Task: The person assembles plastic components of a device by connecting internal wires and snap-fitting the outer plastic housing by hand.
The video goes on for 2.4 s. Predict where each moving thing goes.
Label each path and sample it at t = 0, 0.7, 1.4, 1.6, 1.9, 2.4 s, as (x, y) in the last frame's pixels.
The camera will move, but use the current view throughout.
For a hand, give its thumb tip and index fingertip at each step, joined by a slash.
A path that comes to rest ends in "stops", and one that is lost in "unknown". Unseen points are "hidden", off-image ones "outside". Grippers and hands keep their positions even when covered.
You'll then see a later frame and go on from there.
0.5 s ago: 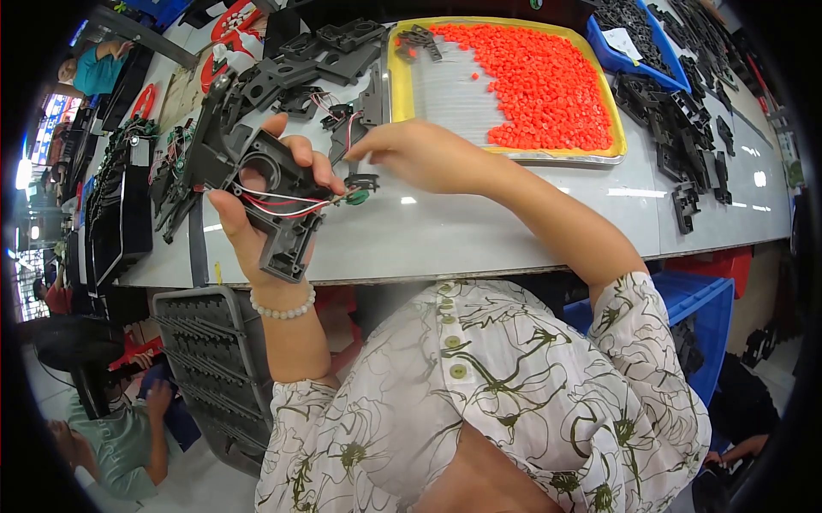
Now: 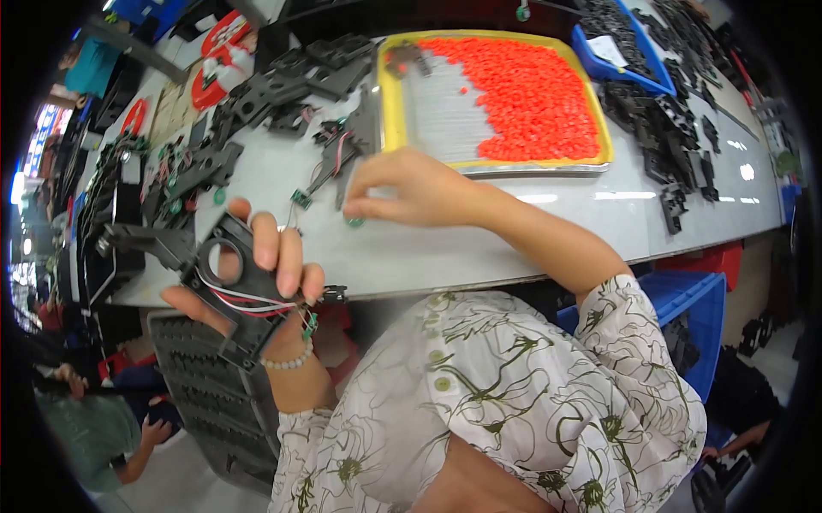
black plastic housing with red and white wires: (234, 285) (432, 212) (402, 201) (405, 202) (404, 197) (421, 196)
small dark gray plastic piece: hidden hidden hidden (418, 53) (425, 76) (438, 128)
left hand: (161, 304)/(242, 191) (362, 210)/(458, 154) (341, 195)/(440, 154) (340, 198)/(444, 160) (346, 194)/(452, 162) (380, 187)/(472, 182)
right hand: (360, 212)/(364, 212) (758, 383)/(700, 380) (417, 73)/(424, 61) (421, 78)/(426, 67) (452, 131)/(444, 121) (481, 103)/(482, 101)

